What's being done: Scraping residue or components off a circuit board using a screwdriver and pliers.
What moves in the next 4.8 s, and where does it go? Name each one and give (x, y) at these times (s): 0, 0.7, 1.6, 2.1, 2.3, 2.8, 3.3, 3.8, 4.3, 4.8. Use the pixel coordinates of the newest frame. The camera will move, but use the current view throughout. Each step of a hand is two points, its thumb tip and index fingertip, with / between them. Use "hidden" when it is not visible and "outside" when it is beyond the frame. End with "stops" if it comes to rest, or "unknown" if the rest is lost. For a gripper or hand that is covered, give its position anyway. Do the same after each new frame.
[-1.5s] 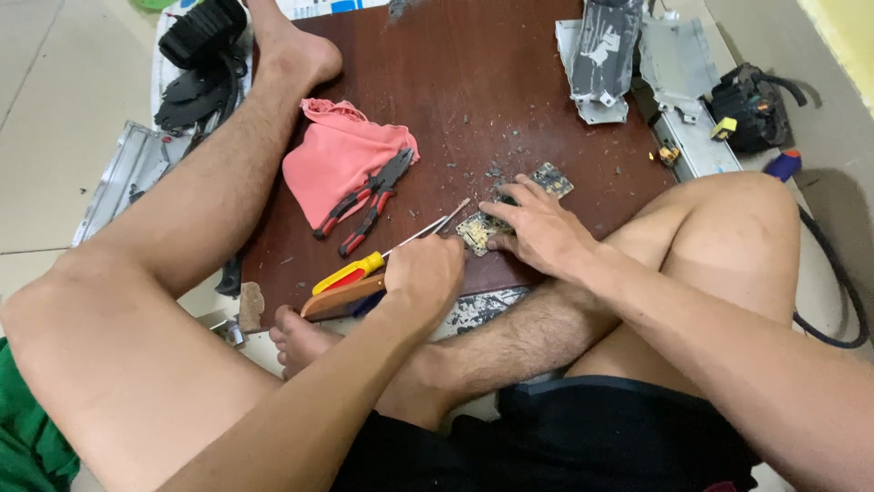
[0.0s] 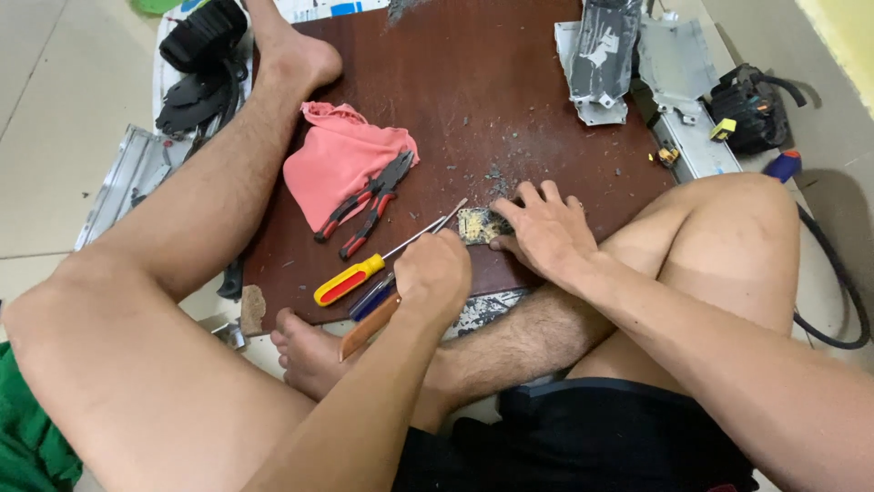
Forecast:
small circuit board: (500, 223) (500, 221) (500, 222) (515, 212) (515, 213) stops
wooden-handled knife: (391, 306) (396, 302) (397, 303) (363, 279) (369, 258) (377, 245) (383, 256) (390, 299) (396, 295) (375, 245)

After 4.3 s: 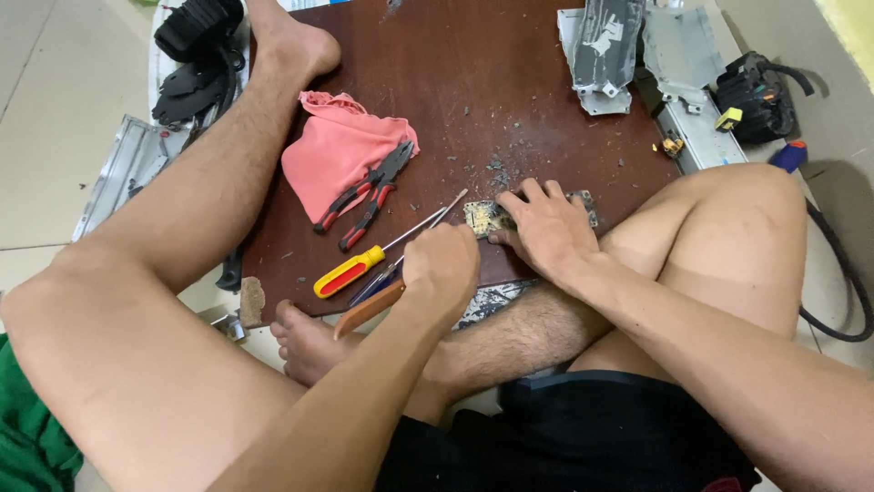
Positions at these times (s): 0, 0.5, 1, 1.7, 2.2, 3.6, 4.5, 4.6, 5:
wooden-handled knife: (396, 291) (375, 241) (362, 264) (382, 273) (399, 281) (381, 240) (374, 249) (382, 257) (388, 258)
left hand: (452, 249)/(456, 258) (442, 235)/(452, 240) (462, 244)/(460, 252) (461, 249)/(459, 262) (453, 248)/(459, 258) (445, 237)/(447, 246) (436, 235)/(435, 244) (444, 235)/(445, 245) (444, 227)/(443, 236)

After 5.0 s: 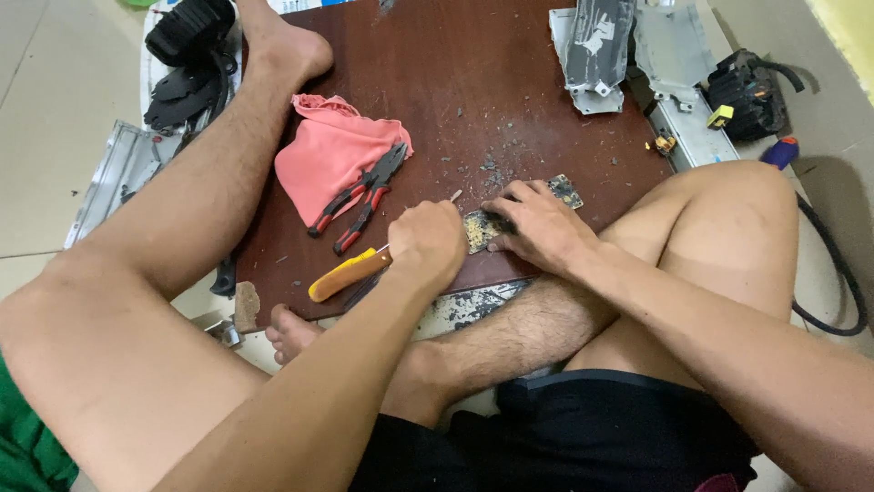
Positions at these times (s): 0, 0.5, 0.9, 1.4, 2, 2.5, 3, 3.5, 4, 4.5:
wooden-handled knife: (382, 257) (327, 264) (276, 271) stops
purple-handled screwdriver: (363, 291) (363, 291) (363, 291) (412, 252) (460, 260) (488, 252) (500, 242) (499, 230) (502, 236) (474, 249)
left hand: (439, 224)/(439, 233) (384, 198)/(382, 189) (394, 248)/(369, 226) (409, 277)/(400, 267) (439, 296)/(453, 286) (500, 299)/(506, 299) (509, 288)/(499, 251) (497, 256)/(508, 246) (497, 275)/(498, 252) (462, 295)/(470, 258)
right hand: (495, 246)/(496, 213) (494, 238)/(505, 192) (487, 232)/(504, 198) (499, 235)/(499, 207) (500, 240)/(499, 209) (506, 240)/(515, 209) (516, 229)/(528, 204) (514, 225)/(529, 202) (512, 227)/(527, 204) (510, 227)/(518, 187)

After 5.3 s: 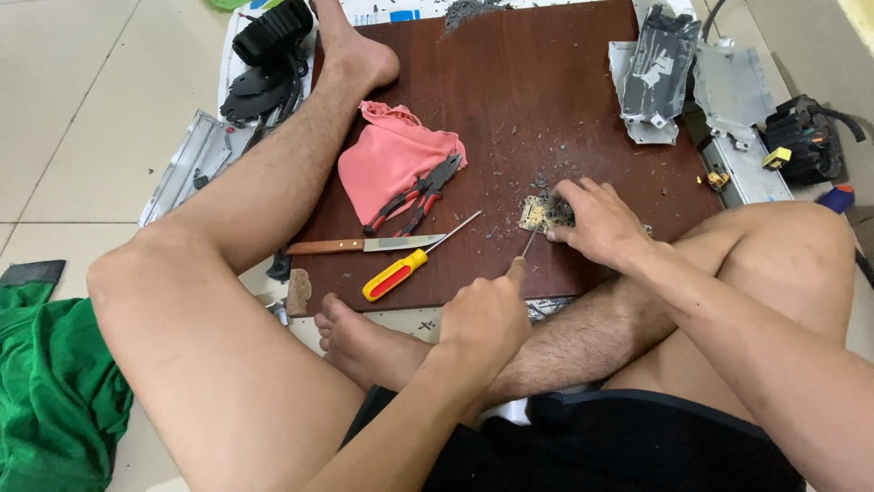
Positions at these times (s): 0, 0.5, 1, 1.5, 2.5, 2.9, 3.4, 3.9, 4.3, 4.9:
purple-handled screwdriver: (522, 256) (499, 272) stops
red and black pliers: (418, 193) (418, 193) (418, 193) (428, 188) (462, 181) (484, 206) (510, 210) (536, 223) (531, 253) (544, 227)
left hand: (505, 310)/(516, 266) (431, 253)/(424, 248) (356, 242)/(356, 235) (410, 218)/(392, 200) (435, 217)/(439, 186) (469, 226)/(473, 187) (478, 221)/(493, 191) (503, 262)/(493, 264) (533, 252)/(532, 266) (508, 252)/(509, 239)
right hand: (553, 236)/(559, 201) (555, 239)/(552, 204) (554, 213)/(561, 206) (555, 212)/(555, 207) (571, 246)/(566, 227) (568, 233)/(567, 213) (579, 245)/(581, 214) (585, 244)/(590, 218) (579, 244)/(590, 222) (601, 180)/(557, 198)

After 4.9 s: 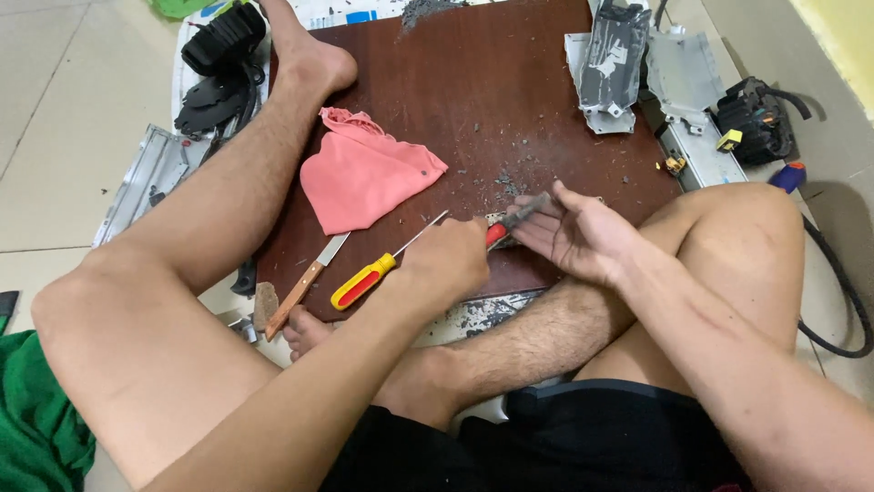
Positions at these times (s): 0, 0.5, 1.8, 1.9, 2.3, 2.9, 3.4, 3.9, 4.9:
small circuit board: (544, 221) (544, 221) (538, 221) (539, 221) (540, 219) (546, 217) (555, 217) (555, 215) (526, 228)
red and black pliers: (494, 232) (431, 230) (419, 237) (418, 237) (430, 229) (462, 214) (483, 224) (493, 251) (469, 207)
left hand: (473, 255)/(474, 241) (417, 261)/(412, 240) (406, 257)/(401, 240) (406, 256)/(401, 240) (412, 241)/(409, 229) (452, 221)/(444, 194) (461, 230)/(453, 232) (501, 251)/(498, 268) (455, 206)/(458, 189)
right hand: (558, 178)/(518, 197) (554, 220)/(535, 197) (514, 228)/(511, 204) (514, 229)/(512, 206) (514, 230)/(512, 211) (522, 232)/(534, 205) (521, 236)/(536, 207) (526, 224)/(536, 201) (569, 180)/(539, 191)

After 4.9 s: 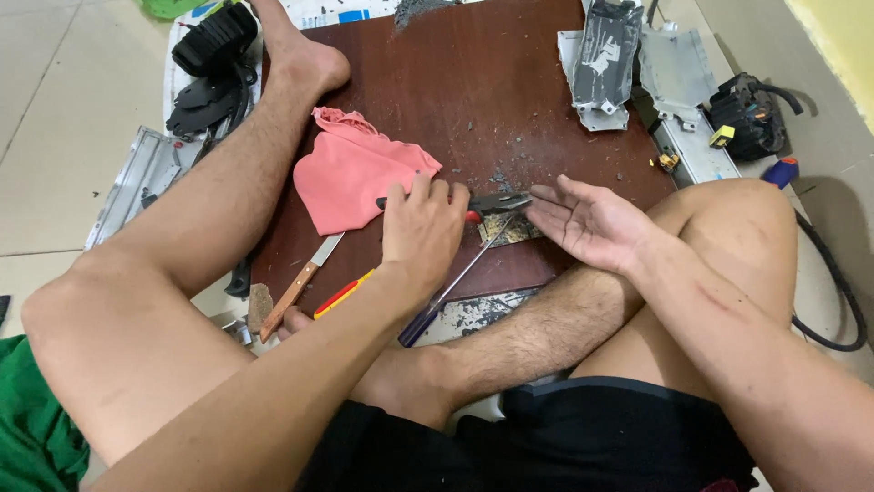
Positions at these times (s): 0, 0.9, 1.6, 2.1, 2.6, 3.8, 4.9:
red and black pliers: (462, 206) (394, 218) (333, 248) (333, 248) (333, 248) (387, 230) (398, 222)
left hand: (450, 204)/(453, 187) (405, 232)/(387, 219) (411, 194)/(434, 193) (59, 129)/(127, 129) (364, 199)/(357, 196) (417, 255)/(418, 249) (430, 274)/(419, 254)
right hand: (565, 178)/(535, 189) (559, 188)/(538, 185) (404, 215)/(397, 201) (496, 239)/(495, 213) (506, 239)/(506, 214) (512, 228)/(507, 200) (516, 235)/(525, 205)

